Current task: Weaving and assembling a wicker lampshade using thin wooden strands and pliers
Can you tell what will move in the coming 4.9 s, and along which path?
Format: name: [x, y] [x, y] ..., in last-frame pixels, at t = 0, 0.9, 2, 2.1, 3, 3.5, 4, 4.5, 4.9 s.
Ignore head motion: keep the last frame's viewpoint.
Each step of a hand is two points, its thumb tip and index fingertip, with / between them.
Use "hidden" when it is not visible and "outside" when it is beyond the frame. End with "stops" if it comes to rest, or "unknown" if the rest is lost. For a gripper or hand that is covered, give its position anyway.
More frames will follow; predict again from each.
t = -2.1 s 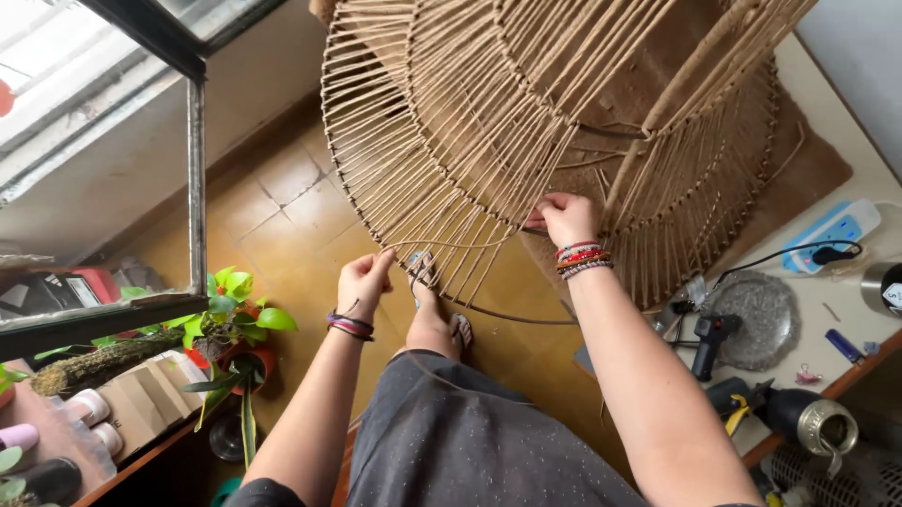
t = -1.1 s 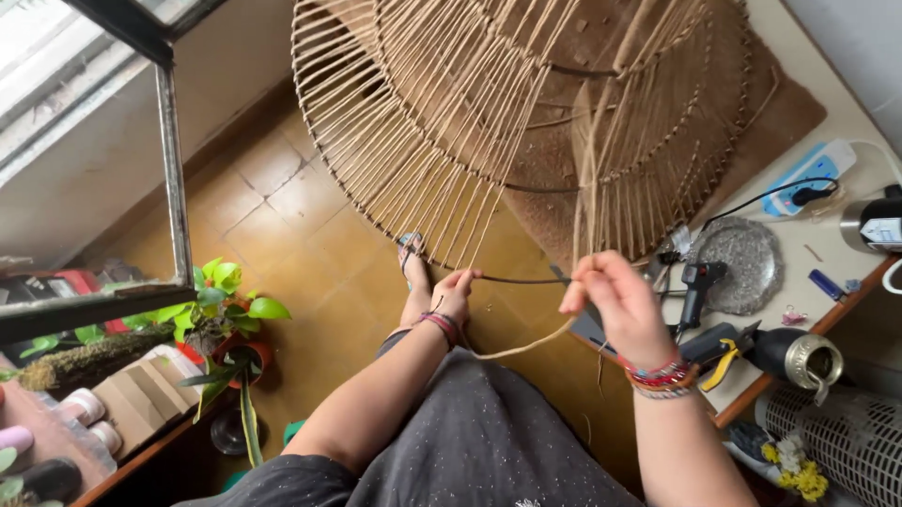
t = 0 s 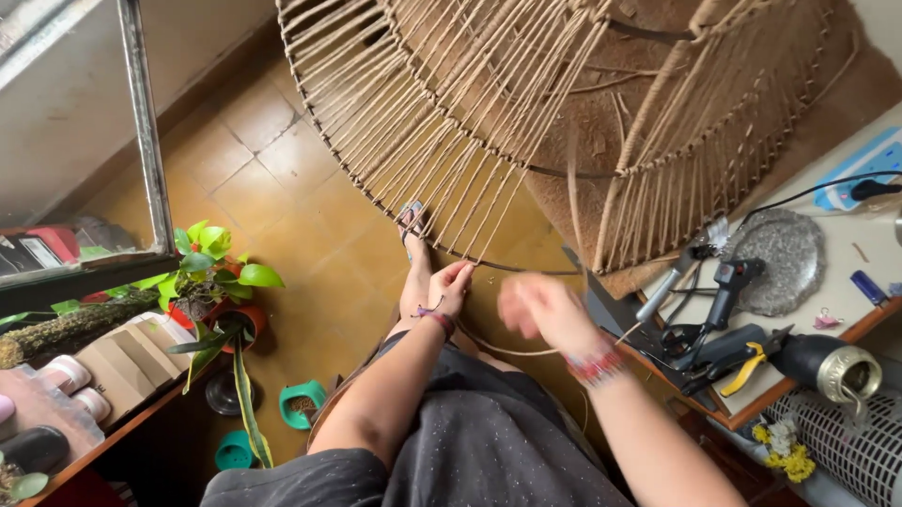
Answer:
long tan wicker strand: [536, 352] [515, 316] [517, 198] [521, 203] [561, 254] [559, 237] [573, 236] [511, 209] outside
left hand: [474, 268]/[477, 270] [479, 268]/[493, 269] [518, 233]/[506, 235] [543, 190]/[540, 186] [527, 280]/[508, 279] [542, 249]/[535, 250] [558, 222]/[569, 185] [639, 54]/[617, 46] outside
right hand: [515, 289]/[509, 302] [481, 357]/[472, 362] [528, 171]/[523, 177] [529, 178]/[528, 185] [543, 170]/[529, 192] [554, 161]/[551, 195] [549, 135]/[543, 132] [605, 83]/[593, 94] [629, 51]/[629, 43]

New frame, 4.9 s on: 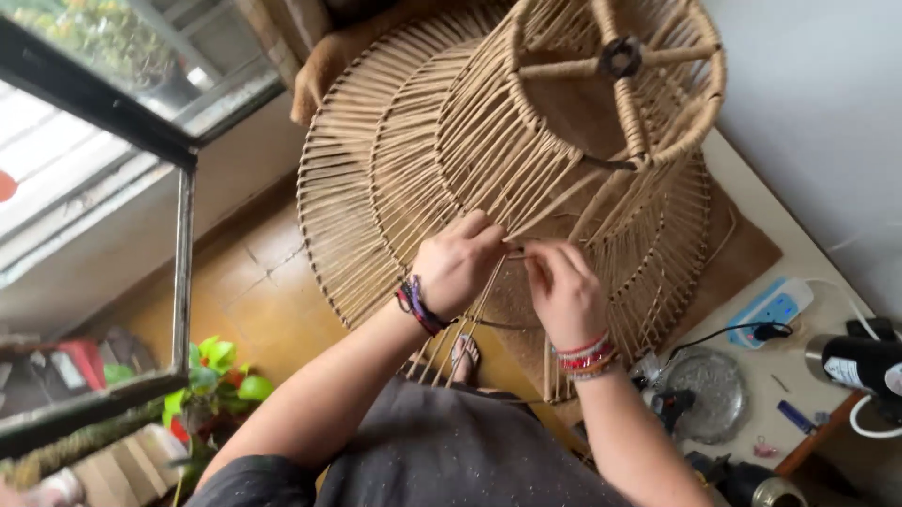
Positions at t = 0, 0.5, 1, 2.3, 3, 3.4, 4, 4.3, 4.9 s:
long tan wicker strand: [550, 208] [515, 408] [552, 379] [593, 143] [584, 158] [579, 168] [591, 177] [598, 171] [596, 163]
black binder clip: hidden hidden hidden hidden hidden hidden [658, 362] [569, 318] [528, 280]
left hand: [503, 241]/[497, 244] [493, 337]/[484, 339] [518, 330]/[508, 335] [524, 274]/[525, 268] [584, 207]/[606, 198] [578, 244]/[579, 243] [585, 239]/[586, 242] [583, 230]/[583, 235] [572, 229]/[579, 233]
right hand: [523, 257]/[523, 252] [520, 249]/[511, 244] [514, 247]/[518, 243] [556, 209]/[558, 201] [559, 241]/[570, 221] [592, 342]/[609, 323] [641, 351]/[659, 352] [548, 304]/[556, 306] [521, 294]/[530, 274]

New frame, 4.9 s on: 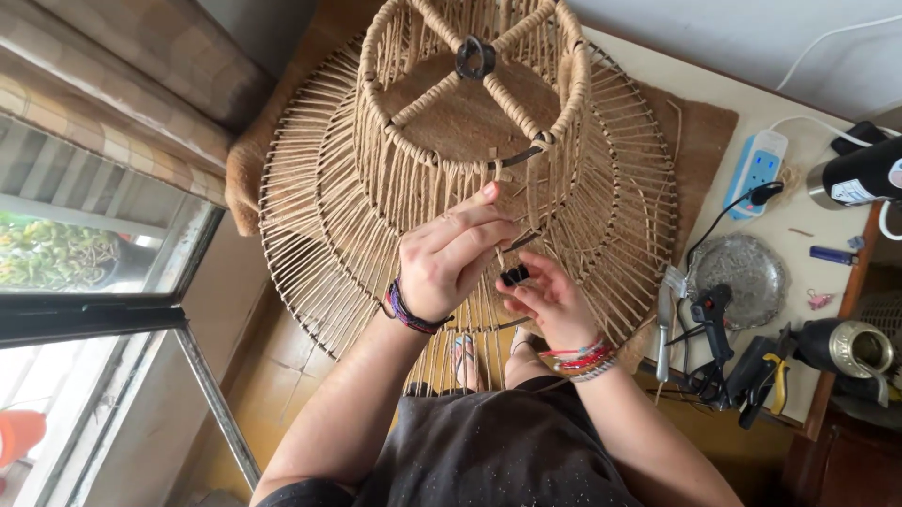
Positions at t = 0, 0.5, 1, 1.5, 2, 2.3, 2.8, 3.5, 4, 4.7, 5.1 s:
long tan wicker strand: [498, 169] [504, 170] [504, 182] hidden hidden hidden hidden hidden [493, 123] [530, 99] [529, 98]
black binder clip: [514, 276] [497, 258] [495, 260] [507, 250] stops
black-handled scissors: hidden hidden hidden hidden [718, 376] [715, 379] [745, 334] [634, 310] [621, 291] [558, 207] [539, 201]
left hand: [509, 238]/[519, 236] [516, 233]/[525, 232] [511, 247]/[522, 243] [572, 331]/[571, 316] [712, 384]/[677, 376] [700, 378]/[680, 383] [708, 337]/[698, 338] [546, 224]/[522, 190] [509, 145]/[492, 166] [539, 122]/[505, 146] [536, 121]/[522, 129]
right hand: [516, 290]/[515, 268] [489, 269]/[491, 251] [483, 275]/[482, 251] [584, 343]/[591, 317] [723, 409]/[727, 378] [723, 408]/[726, 372] [723, 388]/[729, 360] [616, 340]/[598, 326] [620, 336]/[611, 281] [545, 244]/[598, 217] [520, 232]/[580, 195]

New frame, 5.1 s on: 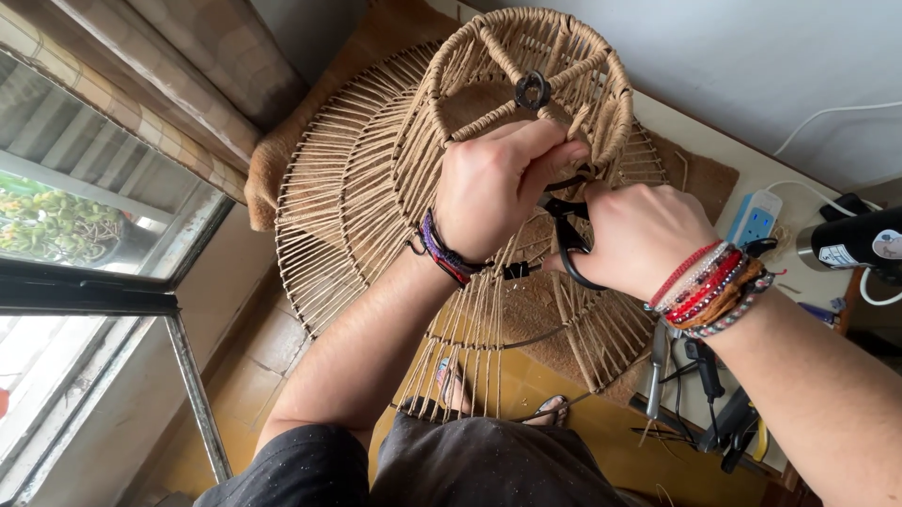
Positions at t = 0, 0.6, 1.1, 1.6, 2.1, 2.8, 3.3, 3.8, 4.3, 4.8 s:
long tan wicker strand: [575, 127] [558, 120] [595, 329] [688, 369] [737, 353] [793, 335] stops
black-handled scissors: [564, 223] [564, 229] [646, 357] [742, 438] [790, 438] [744, 378] [751, 381] [740, 373] [615, 368] [483, 333]
left hand: [577, 148]/[561, 153] [565, 141]/[555, 149] [622, 320]/[615, 326] [714, 378]/[716, 381] [754, 365]/[760, 339] [729, 416]/[725, 395] [647, 393]/[651, 383] [658, 390]/[656, 380] [630, 365]/[644, 367] [509, 329]/[520, 333]
right hand: [541, 249]/[598, 222] [562, 248]/[593, 238] [636, 385]/[652, 377] [735, 461]/[753, 435] [789, 468]/[796, 440] [744, 414]/[756, 373] [738, 414]/[755, 377] [730, 414]/[743, 373] [658, 430]/[644, 398] [545, 268]/[536, 253]

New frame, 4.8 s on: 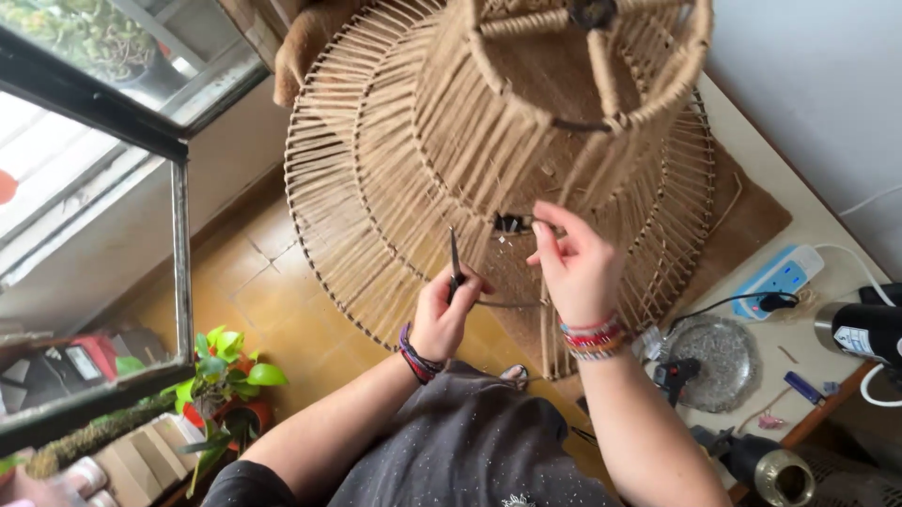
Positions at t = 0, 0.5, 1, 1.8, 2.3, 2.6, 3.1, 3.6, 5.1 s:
black-handled scissors: [455, 273] [432, 242] [443, 231] [494, 184] [499, 200] [485, 210] [617, 373] [699, 449] [536, 216]
yellow and black pliers: [700, 458] [700, 458] [700, 458] [700, 458] [700, 458] [700, 458] [700, 458] [703, 455] [622, 270]
left hand: [482, 279]/[492, 287] [453, 251]/[459, 261] [462, 243]/[466, 253] [507, 193]/[509, 187] [521, 207]/[505, 208] [502, 228]/[498, 197] [623, 394]/[628, 387] [703, 475]/[708, 473] [517, 236]/[518, 182]
right hand: [543, 230]/[540, 211] [522, 186]/[524, 183] [541, 167]/[539, 170] [530, 181]/[521, 183] [526, 194]/[523, 200] [531, 206]/[529, 191] [652, 428]/[663, 419] [702, 472]/[713, 466] [598, 309]/[599, 273]

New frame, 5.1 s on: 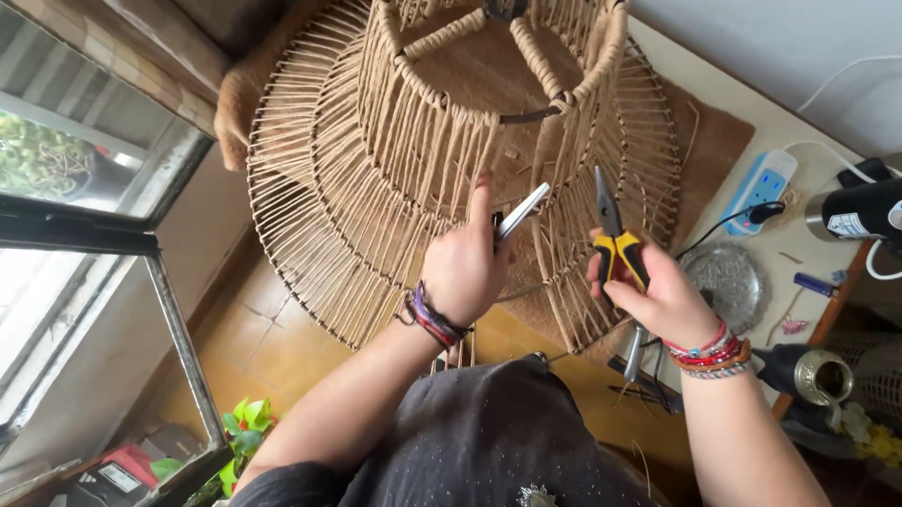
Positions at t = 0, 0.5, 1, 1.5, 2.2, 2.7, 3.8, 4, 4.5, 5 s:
black-handled scissors: [516, 217] [468, 206] [458, 193] [432, 198] [440, 196] [437, 201] [440, 213] [442, 215] [442, 202] [440, 198]
yellow and black pliers: [615, 242] [617, 230] [577, 179] [575, 170] [565, 191] [560, 188] [559, 180] [561, 180] [559, 167] [554, 174]
left hand: [504, 242]/[489, 189] [500, 198]/[495, 183] [493, 193]/[482, 193] [484, 198]/[473, 174] [498, 212]/[486, 201] [492, 212]/[485, 195] [487, 210]/[479, 205] [487, 211]/[480, 206] [483, 200]/[479, 192] [482, 197]/[476, 191]
right hand: [604, 286]/[594, 252] [634, 241]/[616, 208] [625, 181]/[602, 145] [625, 157]/[598, 136] [615, 173]/[594, 162] [609, 170]/[595, 157] [603, 186]/[589, 148] [604, 195]/[590, 149] [608, 159]/[598, 141] [603, 163]/[594, 145]

